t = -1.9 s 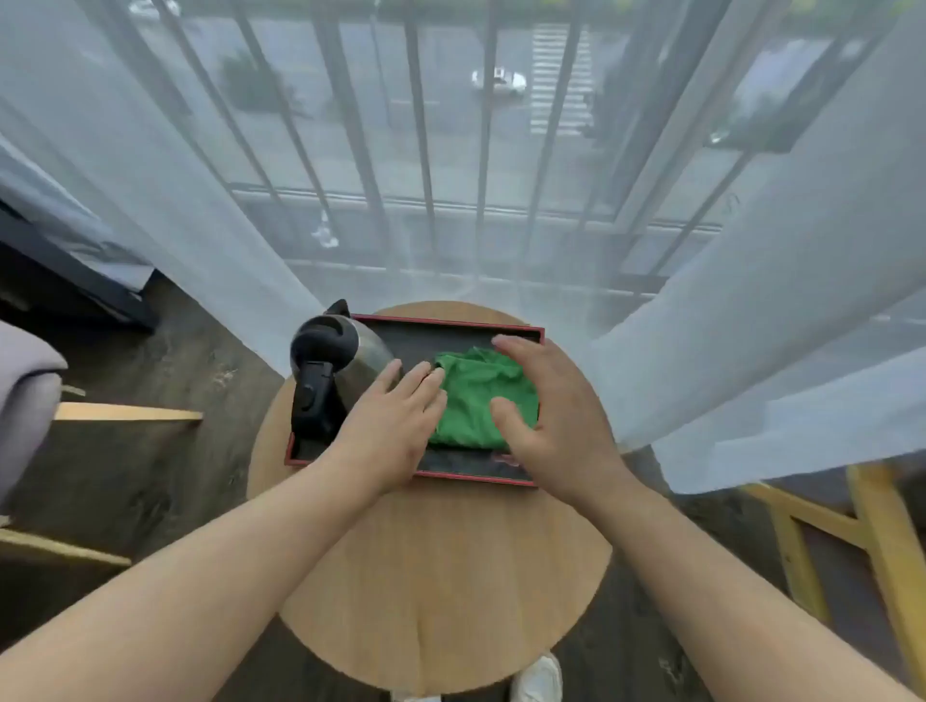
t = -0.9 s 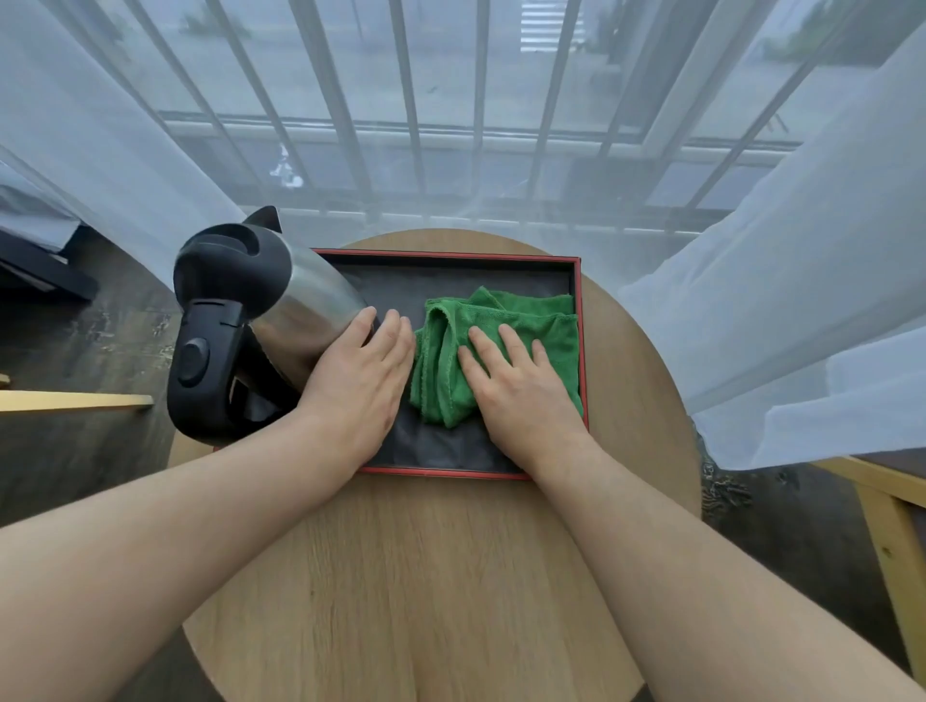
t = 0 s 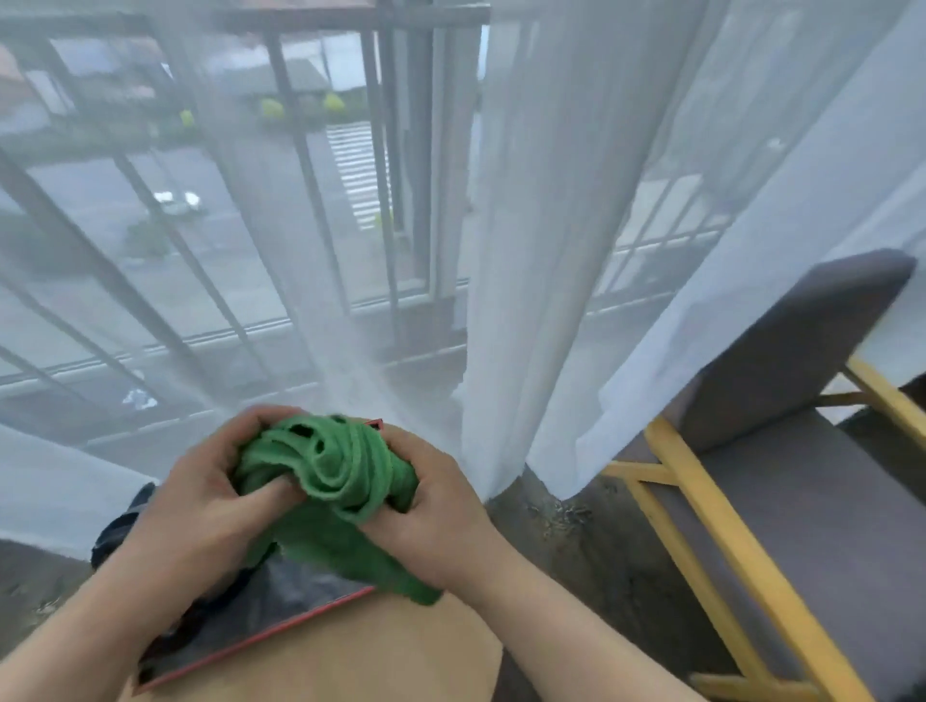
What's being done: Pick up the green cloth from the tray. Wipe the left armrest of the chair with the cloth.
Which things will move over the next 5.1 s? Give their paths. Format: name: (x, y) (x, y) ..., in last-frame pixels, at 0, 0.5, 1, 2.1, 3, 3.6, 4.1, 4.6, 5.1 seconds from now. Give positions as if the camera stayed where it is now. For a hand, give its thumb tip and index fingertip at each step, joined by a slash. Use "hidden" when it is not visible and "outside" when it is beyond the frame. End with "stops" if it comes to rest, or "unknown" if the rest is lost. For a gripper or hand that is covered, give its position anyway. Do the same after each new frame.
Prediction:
green cloth: (330, 489) outside outside (747, 489) (836, 621) outside (780, 535) (818, 592) (800, 509)
left hand: (329, 483)/(325, 439) outside outside (692, 495)/(700, 454) (716, 497)/(705, 455) (714, 497)/(706, 456) (710, 493)/(703, 453) (718, 497)/(706, 455) (727, 496)/(713, 462)
right hand: (347, 502)/(343, 458) outside outside (748, 526)/(723, 502) (837, 677)/(794, 629) (925, 650)/(914, 627) (782, 588)/(773, 558) (784, 617)/(750, 600) (786, 526)/(771, 485)

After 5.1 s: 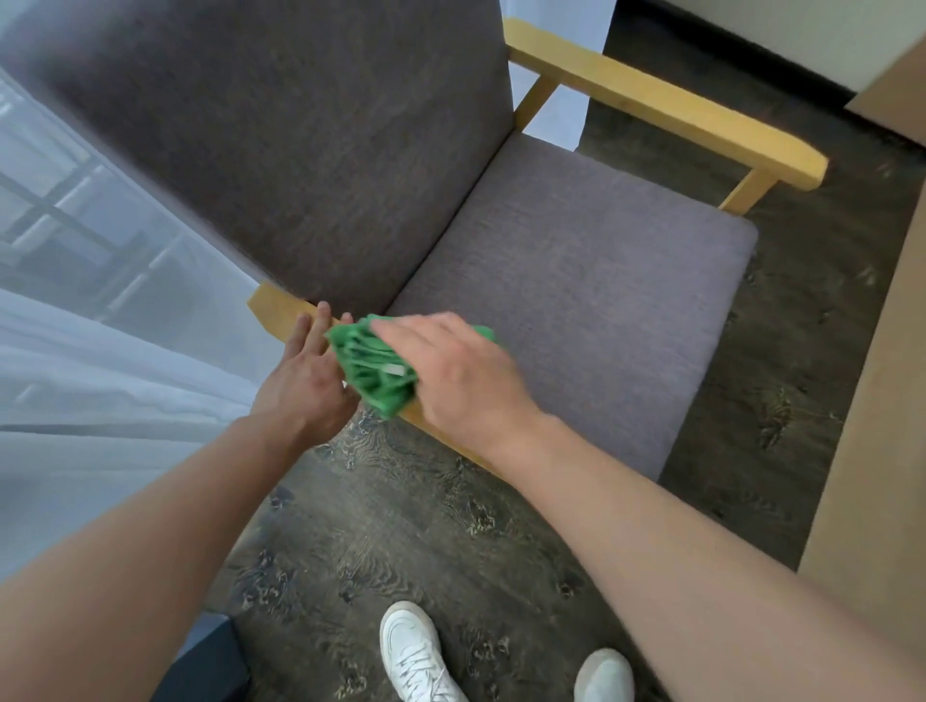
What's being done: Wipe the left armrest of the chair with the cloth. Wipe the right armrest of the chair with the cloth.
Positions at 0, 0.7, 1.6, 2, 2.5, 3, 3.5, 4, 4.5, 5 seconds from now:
green cloth: (383, 362) (511, 466) (572, 506) (552, 197) (741, 45) outside outside (601, 60) outside (642, 68)
left hand: (369, 364)/(357, 314) (368, 366)/(343, 309) (369, 364)/(346, 310) (497, 183)/(514, 160) outside (574, 63)/(573, 48) (566, 56)/(546, 21) (554, 63)/(541, 24) (565, 58)/(542, 26) (561, 60)/(540, 28)
right hand: (416, 379)/(382, 324) (560, 498)/(511, 463) (618, 526)/(573, 501) (567, 216)/(564, 159) (734, 51)/(728, 25) outside outside (636, 72)/(602, 61) outside (662, 81)/(635, 55)

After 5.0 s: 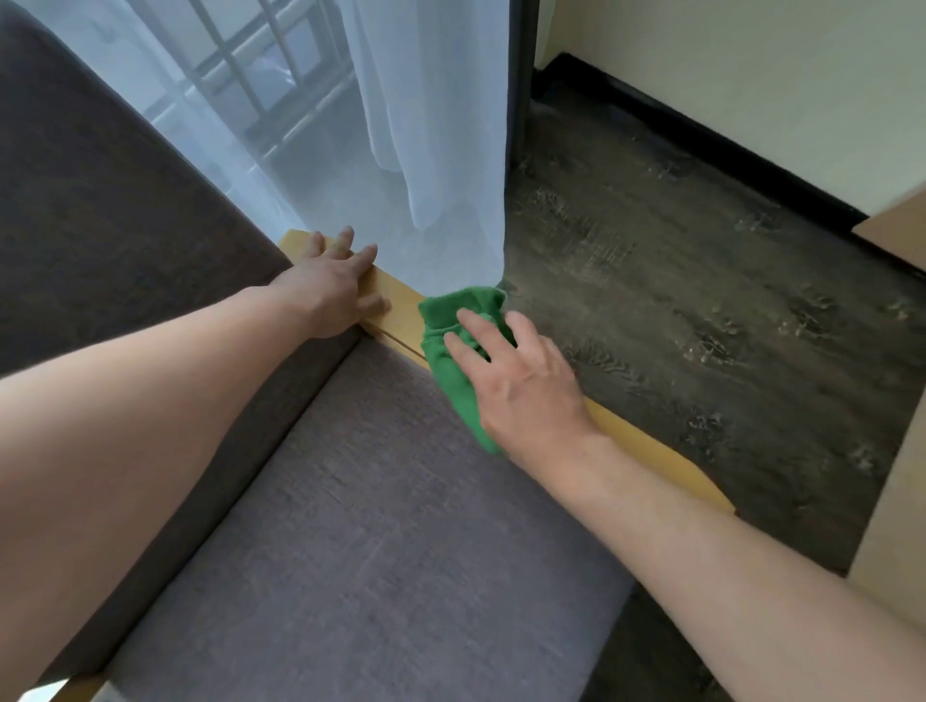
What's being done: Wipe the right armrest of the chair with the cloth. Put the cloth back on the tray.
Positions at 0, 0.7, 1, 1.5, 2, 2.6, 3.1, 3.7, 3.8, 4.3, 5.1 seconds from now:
green cloth: (463, 355) (615, 440) (700, 499) (383, 266) (446, 352) (566, 418) (646, 476) (417, 350) (442, 367) (514, 373) hidden
left hand: (384, 299)/(369, 241) (385, 298)/(370, 243) (387, 298)/(372, 241) (375, 299)/(377, 258) (384, 299)/(368, 243) (385, 295)/(369, 236) (385, 297)/(373, 238) (371, 295)/(366, 241) (382, 296)/(369, 243) (387, 304)/(377, 259) unknown
right hand: (487, 381)/(458, 330) (624, 518)/(619, 438) (715, 588)/(705, 505) (389, 285)/(393, 255) (469, 393)/(462, 342) (593, 477)/(576, 414) (685, 529)/(659, 470) (447, 410)/(436, 352) (472, 428)/(460, 367) (531, 396)/(529, 360) unknown

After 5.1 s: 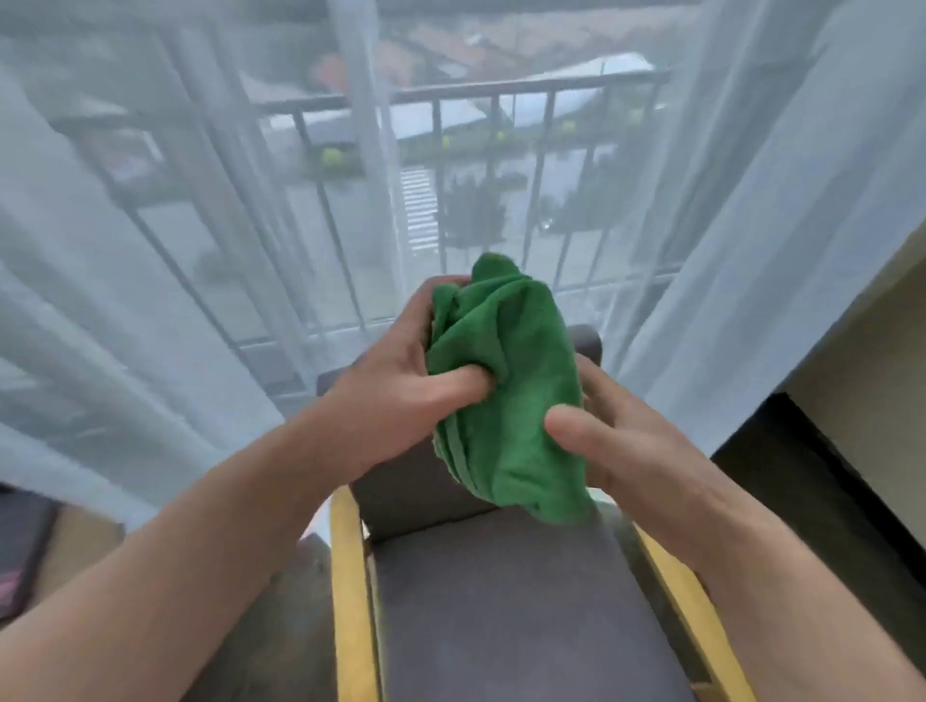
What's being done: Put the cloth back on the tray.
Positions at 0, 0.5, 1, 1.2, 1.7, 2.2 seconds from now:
green cloth: (506, 385) outside outside outside outside outside
left hand: (491, 378)/(500, 309) outside outside outside outside outside
right hand: (537, 409)/(512, 346) outside outside outside outside outside

